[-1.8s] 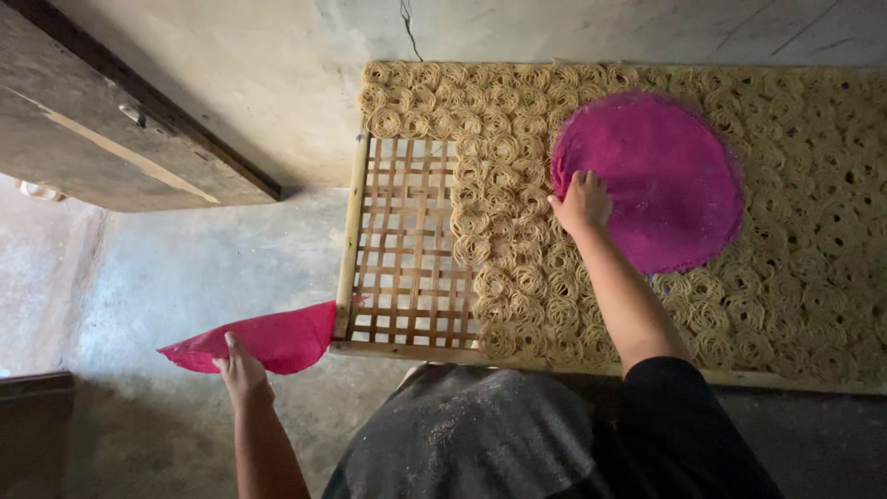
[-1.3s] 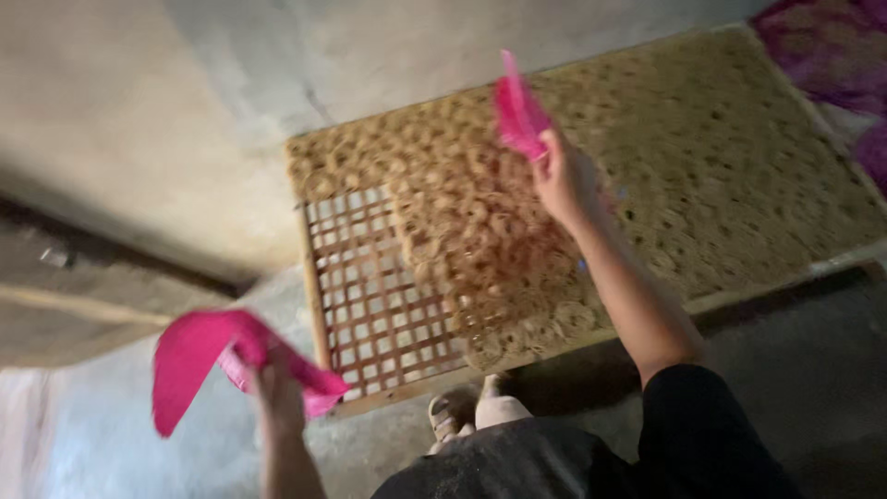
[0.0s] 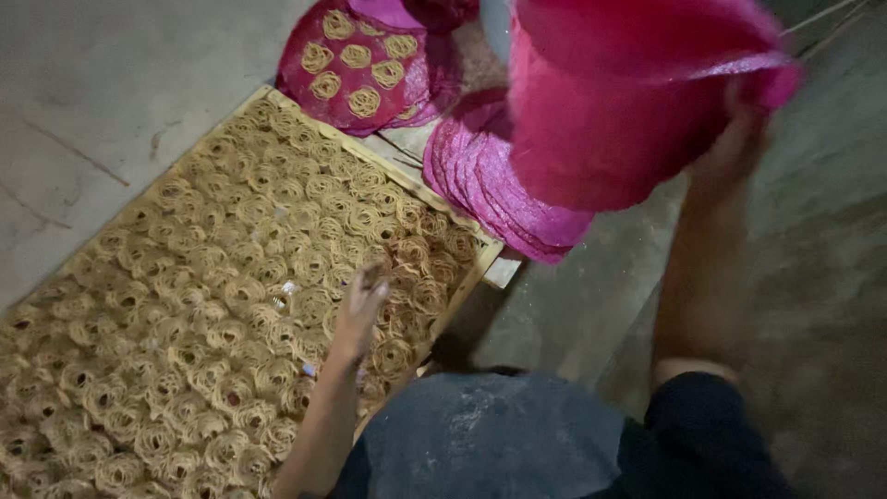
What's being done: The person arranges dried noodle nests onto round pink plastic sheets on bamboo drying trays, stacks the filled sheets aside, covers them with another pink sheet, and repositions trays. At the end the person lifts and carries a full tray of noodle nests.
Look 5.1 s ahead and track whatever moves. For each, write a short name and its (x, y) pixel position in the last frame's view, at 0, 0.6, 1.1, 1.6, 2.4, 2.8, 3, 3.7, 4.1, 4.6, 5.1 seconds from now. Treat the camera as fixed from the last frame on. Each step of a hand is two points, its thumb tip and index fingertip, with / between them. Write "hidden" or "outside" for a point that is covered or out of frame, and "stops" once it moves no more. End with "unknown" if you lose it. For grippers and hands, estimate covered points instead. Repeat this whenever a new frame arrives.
round red-pink plastic sheet: (624, 97) (527, 175) (490, 144) (490, 144) (490, 144) (490, 144) (490, 144) hidden hidden hidden hidden
round red-pink plastic sheet: (353, 67) (353, 67) (353, 67) (352, 55) (337, 42) (295, 80) (243, 208) outside outside outside outside
dried noodle nest: (316, 57) (316, 57) (316, 57) (316, 57) (313, 43) hidden hidden hidden hidden outside outside
dried noodle nest: (338, 25) (338, 25) (338, 25) (338, 25) (334, 9) hidden hidden hidden hidden outside outside
dried noodle nest: (326, 85) (326, 85) (326, 85) (326, 85) (324, 71) hidden hidden hidden hidden outside outside
dried noodle nest: (356, 55) (356, 55) (356, 55) (356, 55) (351, 32) hidden hidden hidden hidden outside outside
dried noodle nest: (363, 101) (363, 101) (363, 101) (363, 101) (360, 73) hidden hidden hidden hidden outside outside
dried noodle nest: (388, 73) (388, 73) (388, 73) (388, 73) (372, 29) hidden hidden hidden hidden outside outside
dried noodle nest: (401, 46) (401, 46) (401, 46) (401, 46) hidden hidden hidden hidden hidden outside outside
dried noodle nest: (370, 26) (370, 26) (370, 26) (370, 26) hidden hidden hidden hidden hidden outside outside
left hand: (385, 285)/(381, 264) (482, 173)/(448, 146) (446, 142)/(408, 122) (405, 333)/(382, 331) (419, 343)/(392, 343) (372, 406)/(356, 412) (356, 464)/(330, 470) outside outside outside outside
right hand: (701, 110)/(714, 88) (596, 204)/(573, 208) (546, 115)/(552, 90) (402, 38)/(407, 33) (383, 12)/(374, 5) (282, 79)/(248, 82) (222, 195)/(173, 198) outside outside outside outside

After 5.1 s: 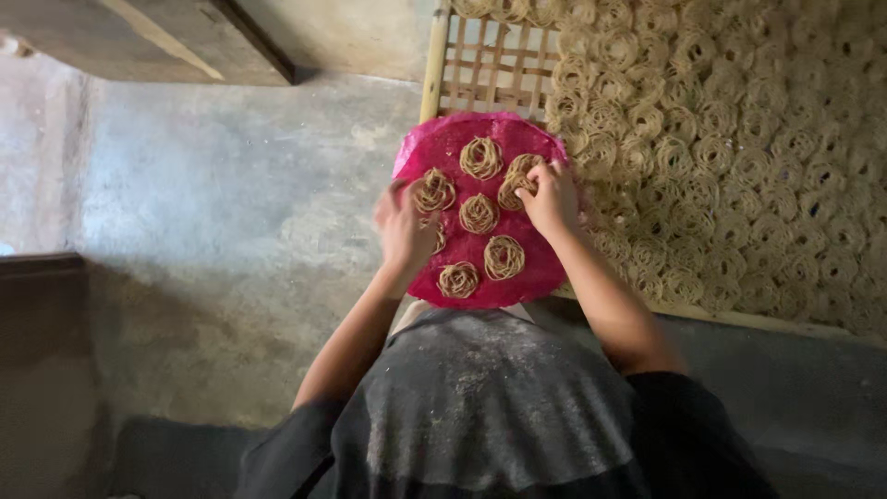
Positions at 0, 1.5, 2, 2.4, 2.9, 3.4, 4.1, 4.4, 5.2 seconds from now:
dried noodle nest: (432, 190) (432, 190) (432, 190) (432, 190) (432, 190) (432, 190) (522, 133) (532, 75) (538, 74)
dried noodle nest: (481, 158) (481, 158) (481, 158) (489, 165) (484, 46) (474, 22) stops
dried noodle nest: (527, 169) (508, 122) (493, 35) (498, 26) hidden hidden hidden hidden hidden
left hand: (434, 218)/(416, 182) (507, 110)/(512, 112) (478, 180)/(468, 153) (493, 169)/(483, 162) (446, 151)/(429, 123) (412, 201)/(399, 196) (399, 194)/(396, 186) (396, 221)/(369, 191) (422, 257)/(423, 242)
right hand: (519, 190)/(533, 175) (516, 56)/(505, 59) (499, 21)/(501, 11) (512, 43)/(514, 35) (489, 37)/(485, 16) (460, 106)/(461, 91) (532, 126)/(529, 127) (546, 67)/(552, 45) (478, 215)/(478, 215)

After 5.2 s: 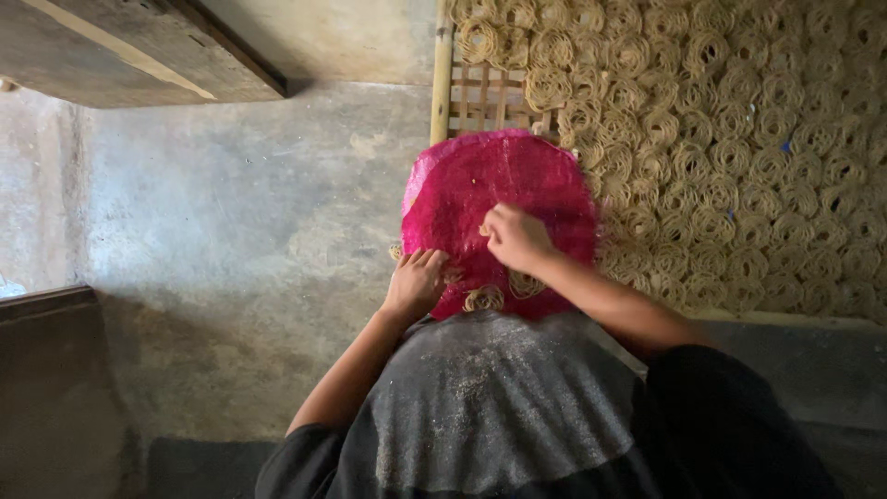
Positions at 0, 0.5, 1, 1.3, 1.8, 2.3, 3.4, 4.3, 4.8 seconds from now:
round red-pink plastic sheet: (499, 226) (499, 226) (499, 226) (499, 226) (503, 227) (498, 228) (494, 233) (744, 167) (744, 167)
dried noodle nest: (446, 270) (408, 232) (431, 152) (466, 86) (478, 74) stops
dried noodle nest: (495, 230) (507, 82) stops
dried noodle nest: (484, 301) (484, 301) (484, 301) (484, 301) (488, 296) (482, 299) (496, 304) (655, 178) (536, 234)
dried noodle nest: (525, 283) (525, 283) (525, 283) (525, 283) (532, 272) (526, 276) (533, 270) (672, 200) (686, 215)
left hand: (443, 275)/(443, 261) (405, 238)/(403, 221) (432, 166)/(416, 138) (429, 191)/(406, 161) (418, 216)/(408, 207) (404, 224)/(413, 219) (453, 289)/(420, 280) (663, 170)/(676, 142) (546, 235)/(538, 225)
right hand: (495, 229)/(495, 228) (511, 75)/(516, 54) (446, 124)/(431, 136) (467, 72)/(457, 63) (501, 106)/(505, 76) (538, 169)/(551, 147) (546, 169)/(548, 166) (686, 205)/(696, 183) (698, 213)/(713, 197)

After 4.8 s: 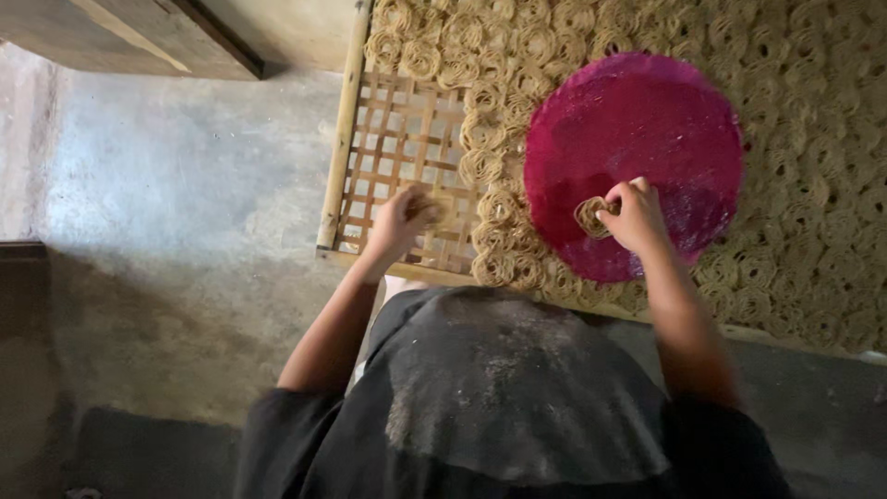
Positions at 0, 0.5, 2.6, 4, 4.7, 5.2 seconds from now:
round red-pink plastic sheet: (632, 166) (632, 166) outside (712, 283) stops
dried noodle nest: (430, 211) (391, 224) hidden hidden hidden hidden
dried noodle nest: (596, 216) (496, 242) hidden hidden hidden hidden
dried noodle nest: hidden hidden (556, 194) (370, 245) (439, 102) hidden
dried noodle nest: hidden hidden (589, 172) (452, 260) (452, 258) hidden
left hand: (436, 211)/(432, 202) (393, 228)/(390, 218) (545, 196)/(550, 170) (374, 244)/(367, 239) (297, 283)/(286, 267) (305, 331)/(296, 322)
right hand: (600, 212)/(612, 196) (513, 234)/(512, 230) outside (462, 250)/(460, 230) (457, 92)/(461, 87) (338, 219)/(326, 209)

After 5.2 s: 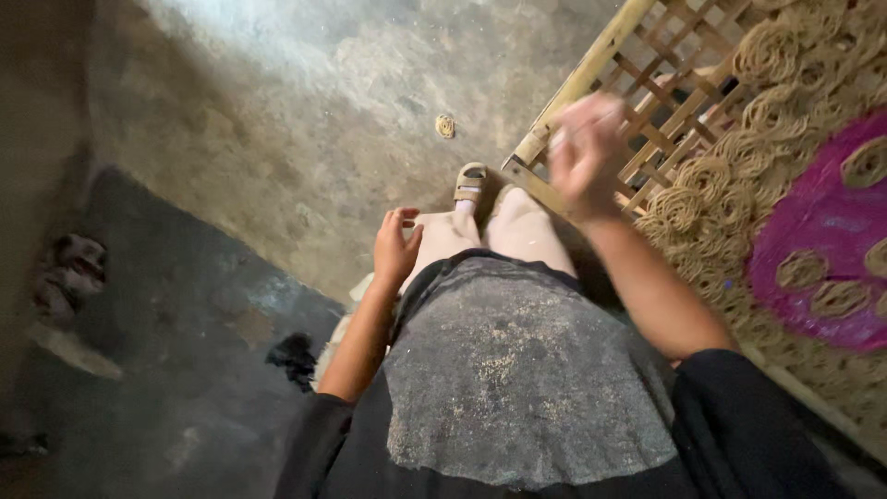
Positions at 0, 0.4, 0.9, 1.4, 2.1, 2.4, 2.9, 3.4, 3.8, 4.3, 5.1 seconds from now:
dried noodle nest: (445, 126) (445, 126) (445, 126) (453, 145) (474, 194) (692, 164) (730, 109) (748, 123) stops
dried noodle nest: outside outside outside outside outside outside outside (878, 181) outside (808, 200) (719, 162)
dried noodle nest: (801, 269) (801, 269) (801, 269) (801, 269) (801, 269) (801, 269) (801, 269) (801, 269) (756, 253) (735, 268) (678, 185)
left hand: (421, 227)/(414, 213) (433, 212)/(431, 204) (441, 206)/(439, 196) (416, 205)/(408, 194) (462, 195)/(471, 188) (560, 179)/(566, 159) (550, 153)/(553, 135) (703, 217)/(720, 204) (759, 269)/(786, 250) (710, 271)/(740, 249) (651, 203)/(685, 141)
right hand: (563, 143)/(558, 125) (456, 216)/(450, 210) (456, 147)/(458, 137) (426, 148)/(434, 149) (477, 210)/(483, 201) (692, 161)/(703, 158) (733, 97)/(744, 91) (820, 186)/(852, 171) outside (787, 201)/(789, 184) (680, 178)/(655, 168)

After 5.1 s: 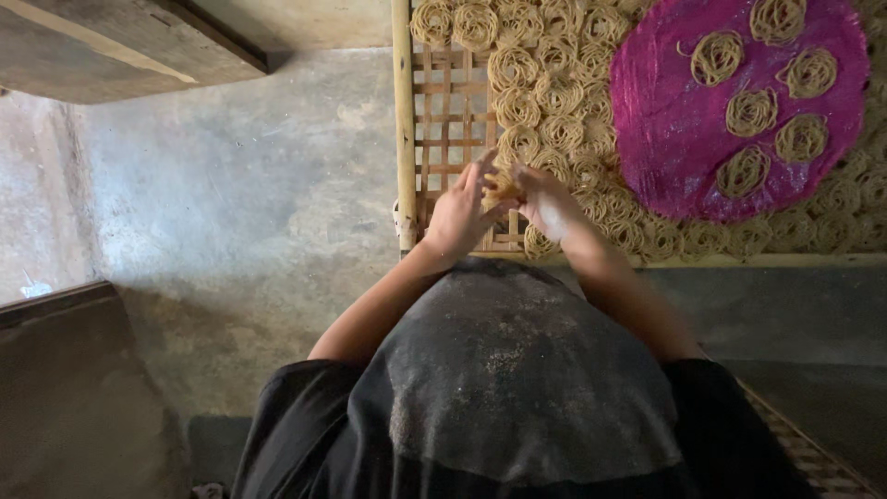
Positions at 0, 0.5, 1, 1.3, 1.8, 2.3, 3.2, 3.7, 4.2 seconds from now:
dried noodle nest: (743, 172) (743, 172) (761, 179) (674, 187) (503, 228) (512, 230) stops
dried noodle nest: (801, 139) (801, 139) (801, 139) (801, 139) (801, 139) (812, 131) (510, 192) (432, 185) (413, 140)
dried noodle nest: (717, 58) (717, 58) (717, 58) (717, 58) (717, 58) (717, 58) (723, 54) (741, 48) (515, 62)
left hand: (503, 205)/(487, 152) (450, 201)/(439, 173) (481, 198)/(472, 170) (463, 196)/(455, 173) (443, 210)/(434, 184) (476, 209)/(476, 191) (507, 185)/(521, 169) (437, 188)/(432, 170) (416, 143)/(420, 129)
right hand: (519, 169)/(501, 172) (536, 175)/(542, 150) (750, 161)/(753, 179) (683, 196)/(674, 187) (511, 211)/(507, 202) (772, 120)/(796, 113) (701, 71)/(720, 58) (714, 57)/(738, 44) (524, 59)/(514, 50)

